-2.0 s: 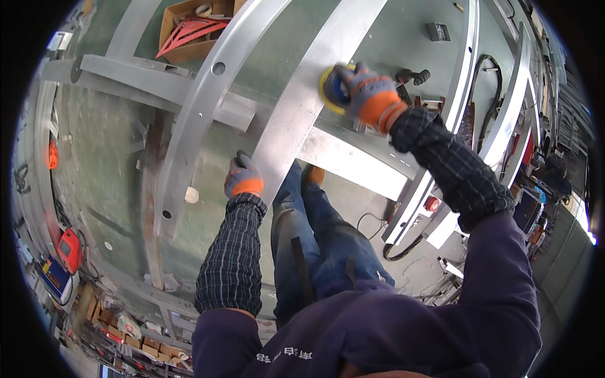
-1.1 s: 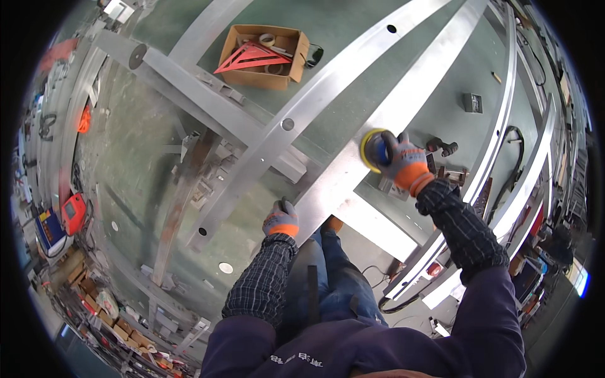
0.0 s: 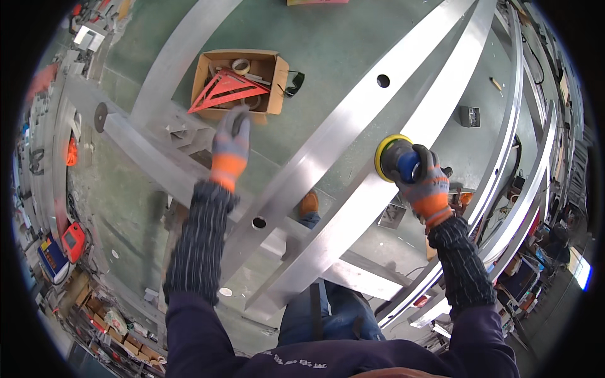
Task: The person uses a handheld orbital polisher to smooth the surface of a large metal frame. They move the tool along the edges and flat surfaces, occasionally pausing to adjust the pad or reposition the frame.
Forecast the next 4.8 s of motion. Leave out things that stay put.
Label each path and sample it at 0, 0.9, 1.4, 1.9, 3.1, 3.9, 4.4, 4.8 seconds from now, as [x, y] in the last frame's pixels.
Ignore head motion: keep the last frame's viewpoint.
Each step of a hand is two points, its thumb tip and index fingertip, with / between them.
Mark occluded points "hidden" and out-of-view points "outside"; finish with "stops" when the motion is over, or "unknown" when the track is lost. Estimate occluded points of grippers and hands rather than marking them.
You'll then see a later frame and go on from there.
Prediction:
green safety glasses: [294, 83] [281, 82] [274, 84] [250, 130] outside outside [456, 372] [484, 296]
left hand: [248, 120]/[247, 110] [278, 96]/[279, 91] [266, 81]/[267, 77] [170, 224]/[152, 225] outside outside outside [393, 336]/[400, 319]
right hand: [395, 176]/[416, 147] [389, 178]/[407, 146] [390, 173]/[409, 142] [392, 188]/[421, 137] outside outside [434, 376]/[415, 376] [468, 295]/[459, 293]

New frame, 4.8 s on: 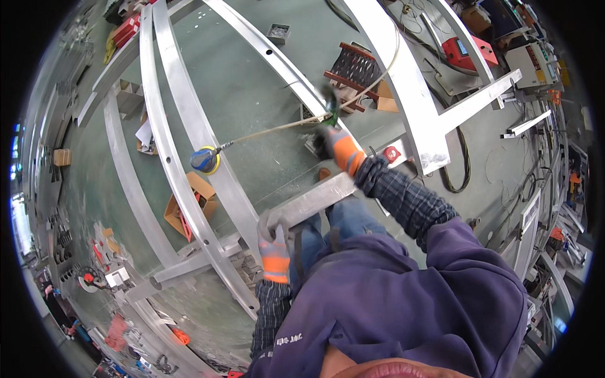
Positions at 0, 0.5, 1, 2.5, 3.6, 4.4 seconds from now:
blue and yellow orbital sander: [205, 160] [205, 160] [205, 160] [198, 168] [206, 169] [187, 103]
green safety glasses: [330, 106] [362, 62] [361, 70] hidden hidden hidden
left hand: [278, 225]/[267, 212] [272, 223]/[271, 225] [252, 221]/[223, 224] [206, 216]/[189, 223] [207, 214]/[192, 221] [213, 219]/[195, 226]
right hand: [321, 127]/[317, 136] [356, 75]/[358, 76] [345, 78]/[348, 84] [200, 175]/[192, 157] [209, 176]/[199, 164] [186, 104]/[179, 92]

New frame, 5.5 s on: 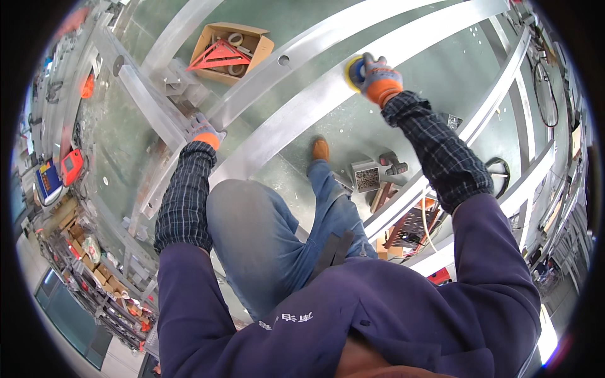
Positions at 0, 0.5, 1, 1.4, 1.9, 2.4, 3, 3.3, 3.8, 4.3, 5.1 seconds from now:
blue and yellow orbital sander: [357, 72] [360, 75] [361, 71] [434, 40] [449, 27] [461, 15] [452, 13] [457, 11] [452, 5] [447, 12] [438, 9]
curved aluminum beam with round holes: [282, 64] [282, 64] [282, 64] [282, 64] [377, 2] outside stops
left hand: [222, 132]/[199, 115] [223, 132]/[201, 115] [225, 135]/[200, 118] [333, 37]/[311, 22] [364, 3]/[349, 4] [381, 20]/[376, 3] [371, 47]/[360, 54] stops
right hand: [364, 82]/[367, 55] [363, 83]/[373, 63] [366, 85]/[368, 64] [435, 39]/[451, 36] [449, 27]/[463, 22] [461, 15]/[471, 8] [455, 19]/[460, 7] [461, 17]/[465, 5] [454, 11]/outside [452, 19]/[455, 5] [444, 16]/[446, 2]

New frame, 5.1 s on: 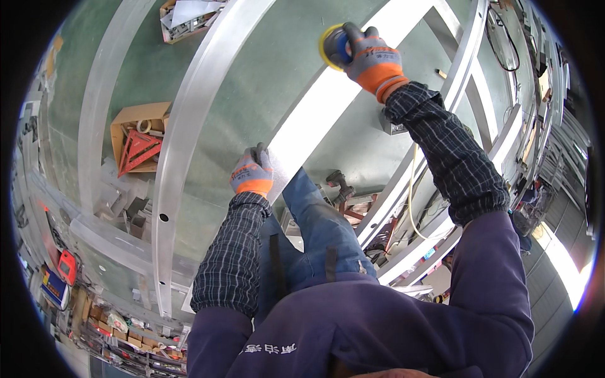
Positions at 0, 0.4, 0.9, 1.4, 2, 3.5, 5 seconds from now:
blue and yellow orbital sander: [337, 46] [345, 67] [340, 78] [342, 87] [338, 85] [337, 110] [389, 36]
right hand: [347, 56]/[348, 25] [356, 83]/[357, 47] [348, 94]/[352, 58] [359, 99]/[355, 64] [353, 99]/[350, 62] [345, 134]/[349, 106] [387, 43]/[405, 22]

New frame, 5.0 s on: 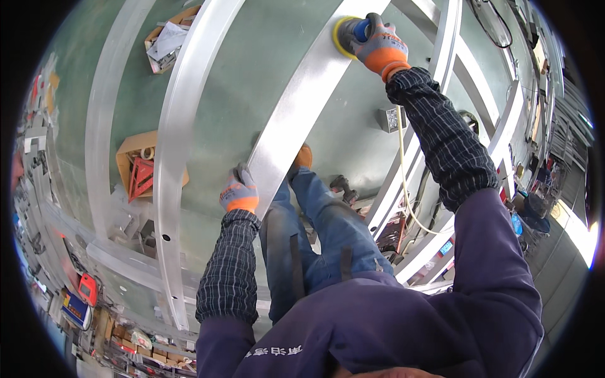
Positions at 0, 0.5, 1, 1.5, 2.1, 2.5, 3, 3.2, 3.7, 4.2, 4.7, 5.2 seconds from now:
blue and yellow orbital sander: [352, 36] [333, 54] [333, 46] [319, 69] [321, 72] [315, 78] [312, 52] [298, 79] [339, 34] [325, 65] outside [346, 6]
left hand: [243, 168]/[237, 170] [241, 169]/[235, 170] [242, 166]/[238, 171] [244, 165]/[240, 170] [245, 161]/[241, 165] [244, 162]/[241, 166] [244, 163]/[241, 170] [243, 164]/[239, 169] [241, 170]/[237, 173] [240, 175]/[236, 175] [242, 186]/[241, 182] [301, 68]/[293, 81]
right hand: [350, 44]/[366, 18] [340, 62]/[347, 29] [335, 58]/[343, 27] [327, 81]/[333, 48] [324, 84]/[331, 56] [323, 89]/[326, 57] [317, 63]/[327, 33] [314, 92]/[312, 69] [338, 36]/[351, 12] [340, 79]/[332, 50] outside [364, 26]/[353, 3]

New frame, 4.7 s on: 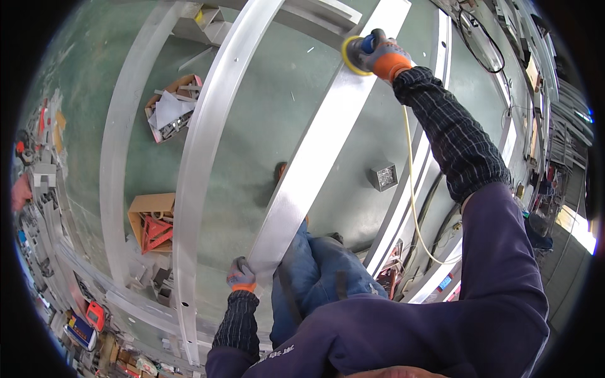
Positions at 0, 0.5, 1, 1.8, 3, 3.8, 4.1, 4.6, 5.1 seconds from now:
blue and yellow orbital sander: [359, 53] [321, 112] [360, 54] [383, 39] [376, 47] [380, 33] [343, 96] [335, 110] [346, 114]
left hand: [244, 263]/[243, 258] [286, 168]/[281, 174] [281, 178]/[276, 183] [284, 174]/[280, 181] [285, 175]/[281, 183] [287, 173]/[283, 181] [285, 175]/[280, 182] [345, 124]/[327, 114] [345, 120]/[329, 116]
right hand: [359, 56]/[371, 37] [338, 134]/[328, 106] [372, 64]/[370, 40] [389, 42]/[391, 23] [385, 51]/[384, 29] [381, 38]/[386, 19] [359, 114]/[353, 85] [349, 123]/[341, 91] [361, 129]/[359, 108]

